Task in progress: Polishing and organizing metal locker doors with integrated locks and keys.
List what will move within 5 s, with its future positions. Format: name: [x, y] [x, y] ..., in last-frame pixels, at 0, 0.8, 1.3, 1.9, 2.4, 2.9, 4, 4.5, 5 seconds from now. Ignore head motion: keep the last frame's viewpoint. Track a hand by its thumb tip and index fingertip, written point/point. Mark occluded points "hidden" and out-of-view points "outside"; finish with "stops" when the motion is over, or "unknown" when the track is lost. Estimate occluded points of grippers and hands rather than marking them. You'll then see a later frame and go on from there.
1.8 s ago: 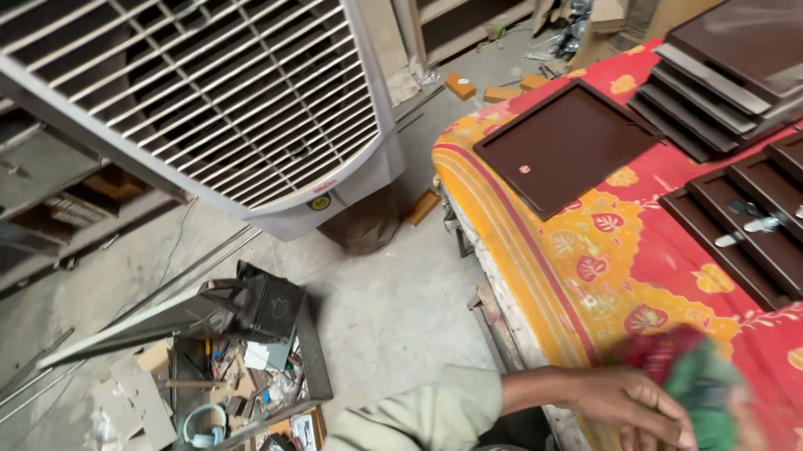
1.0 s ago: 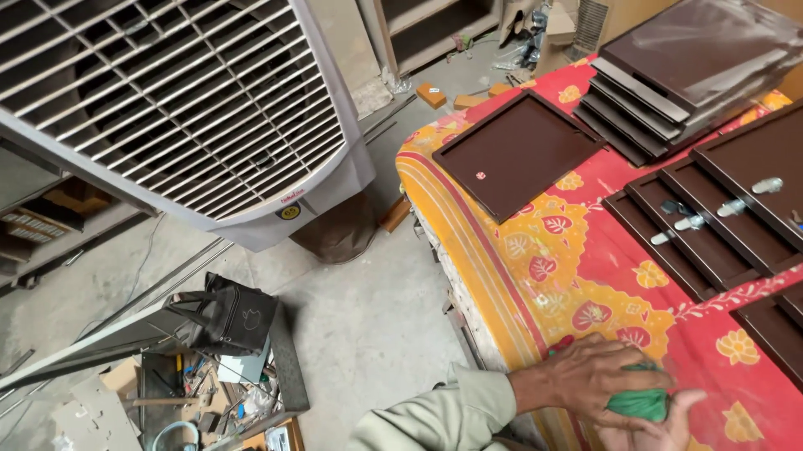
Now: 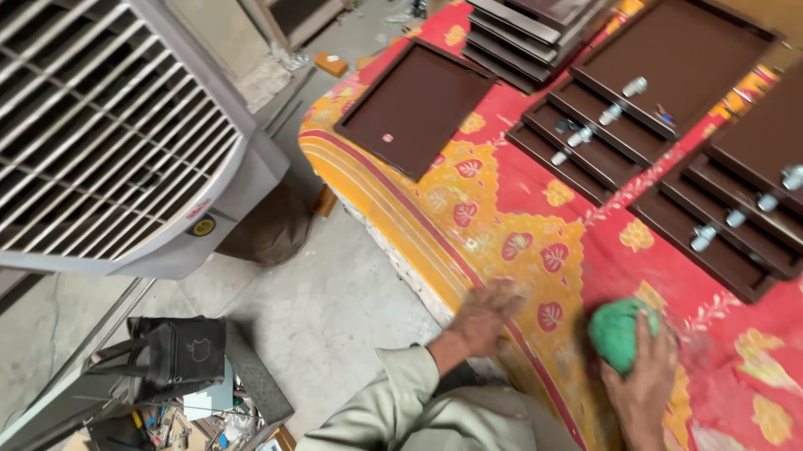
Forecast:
green cloth rag: [621, 332] [607, 341] [605, 340] [604, 342] [605, 341] [606, 340] [603, 356] [650, 361] [675, 362]
left hand: [507, 345]/[520, 297] [497, 343]/[511, 293] [496, 342]/[511, 294] [495, 342]/[510, 294] [496, 342]/[510, 293] [496, 341]/[510, 293] [606, 440]/[594, 421] [436, 189]/[427, 162] [418, 169]/[403, 167]
right hand: [600, 352]/[633, 318] [579, 360]/[619, 320] [578, 357]/[620, 319] [577, 360]/[619, 321] [579, 359]/[620, 320] [580, 358]/[620, 319] [623, 337]/[589, 338] [611, 369]/[669, 349] [663, 340]/[681, 338]

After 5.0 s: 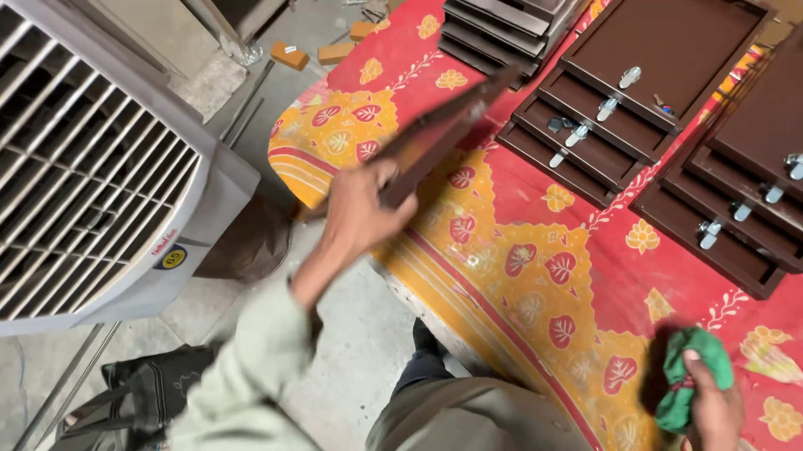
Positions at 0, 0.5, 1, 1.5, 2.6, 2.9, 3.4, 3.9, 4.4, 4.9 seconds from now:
green cloth rag: [690, 373] [433, 279] [378, 332] [420, 182] [595, 344] [476, 329] [399, 285] [466, 215] [559, 377] [622, 374]
brown locker door with empty lock hole: [420, 140] [465, 236] [444, 196] [386, 229] [482, 264] [487, 262] [489, 269] [482, 273] [473, 260] [397, 97]
left hand: [414, 193]/[396, 191] [449, 332]/[427, 348] [413, 319]/[401, 334] [350, 288]/[332, 256] [417, 310]/[424, 299] [419, 313]/[426, 303] [412, 315]/[417, 307] [404, 311]/[415, 305] [377, 288]/[395, 279] [315, 85]/[332, 85]
right hand: [679, 352]/[695, 346] [436, 306]/[429, 252] [393, 344]/[369, 305] [419, 185]/[429, 159] [572, 341]/[578, 307] [496, 337]/[474, 313] [418, 261]/[410, 259] [472, 213]/[462, 192] [568, 336]/[552, 335] [648, 349]/[629, 341]

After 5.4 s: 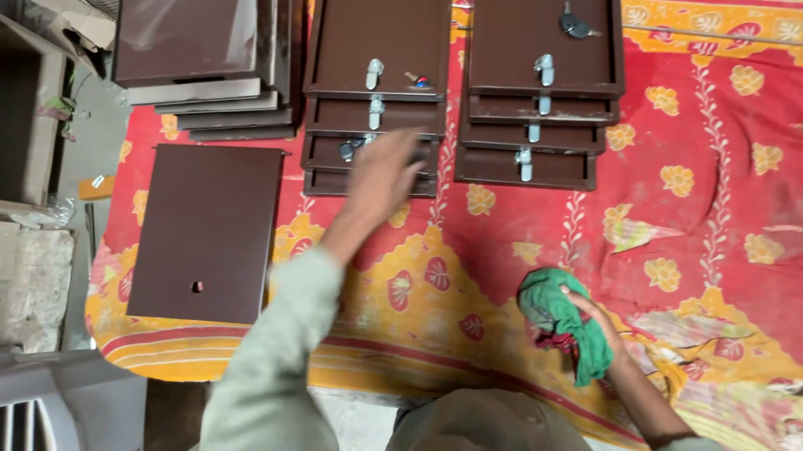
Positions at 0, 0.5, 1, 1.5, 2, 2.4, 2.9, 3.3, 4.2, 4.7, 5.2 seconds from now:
green cloth rag: [562, 319] [577, 308] [650, 319] [642, 344] [690, 356] [540, 224] [595, 256] [497, 330] outside [780, 316] [549, 341]
brown locker door with lock: [546, 41] [551, 3] [551, 194] [544, 321] [539, 321] [539, 321] [571, 344] [594, 346] [629, 346] [575, 325] [546, 312]
black and red keys: [575, 24] [575, 24] [597, 107] [567, 252] [576, 278] [395, 280] [382, 286] stops
left hand: [414, 164]/[409, 132] [516, 86]/[526, 78] [483, 269]/[481, 269] [507, 403]/[512, 387] [562, 279]/[571, 275] [415, 312]/[410, 282] [483, 357]/[503, 329] [487, 348]/[487, 320] [575, 423]/[588, 411] [479, 342]/[470, 319] [443, 342]/[461, 327]
right hand: [565, 291]/[546, 289] [574, 289]/[555, 290] [626, 283]/[595, 280] [638, 308]/[620, 311] [709, 313]/[679, 304] [537, 228]/[537, 206] [587, 232]/[595, 214] [507, 317]/[484, 299] outside outside/[801, 287] [556, 345]/[553, 318]

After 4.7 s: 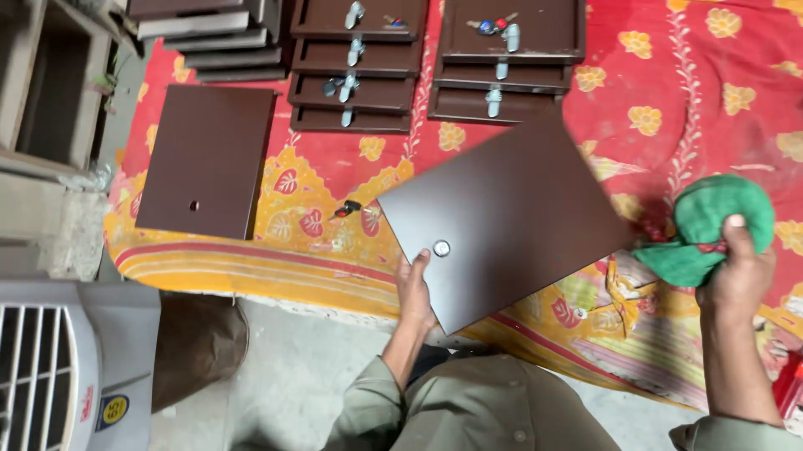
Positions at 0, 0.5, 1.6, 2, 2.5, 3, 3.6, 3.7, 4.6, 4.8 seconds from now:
green cloth rag: [709, 228] [497, 257] [496, 323] [705, 289] [716, 262] [728, 251] [748, 234] stops
brown locker door with lock: [504, 223] [499, 230] [505, 240] [592, 268] [540, 276] [502, 261] [502, 253] [498, 253] [630, 209] [726, 119]
black and red keys: [348, 208] [348, 208] [348, 208] [348, 208] [348, 208] [348, 208] [370, 218] [392, 231] [673, 238] [770, 157]
left hand: [429, 251]/[426, 237] [406, 264]/[429, 258] [435, 262]/[436, 258] [479, 328]/[461, 309] [413, 370]/[407, 352] [483, 340]/[490, 326] [362, 228]/[375, 215] [384, 239]/[396, 225] [553, 216]/[534, 178] [555, 165]/[549, 135]
right hand: [736, 221]/[735, 204] [512, 273]/[508, 245] [520, 339]/[514, 315] [712, 279]/[734, 269] [721, 252]/[755, 234] unknown

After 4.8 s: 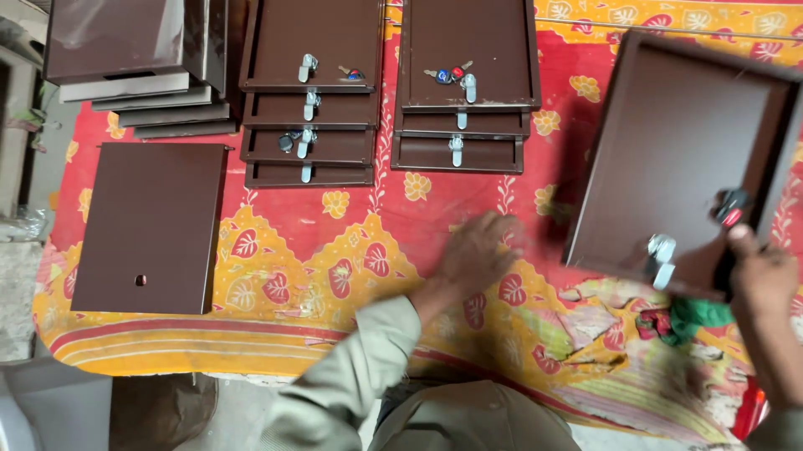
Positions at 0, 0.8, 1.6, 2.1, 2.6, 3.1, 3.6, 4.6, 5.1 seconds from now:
green cloth rag: [688, 318] [688, 318] [688, 318] [688, 318] [682, 214] [444, 220] [502, 214] [561, 280] [638, 333]
brown locker door with lock: [684, 165] [635, 83] stops
brown locker door with lock: [468, 53] [495, 16] [494, 235] [471, 303] [464, 302] [456, 305] [459, 304] [460, 311] [471, 300]
black and red keys: [729, 208] [681, 82] stops
blue and red keys: [450, 75] [450, 75] [473, 248] [449, 345] [444, 354] [444, 354] [444, 354] [444, 354] hidden
left hand: [518, 247]/[510, 214] [464, 115]/[455, 103] [477, 348]/[462, 333] [457, 392]/[443, 367] [434, 270]/[399, 234] [411, 273]/[400, 232] [410, 271]/[400, 233] [414, 271]/[396, 245] [453, 392]/[476, 358]
right hand: [733, 238]/[740, 262] [616, 56]/[630, 48] [563, 265]/[579, 256] [622, 300]/[671, 292] [662, 221]/[662, 200] [481, 227]/[440, 205] [550, 222]/[510, 205] [541, 275]/[544, 258] [655, 314]/[641, 304]

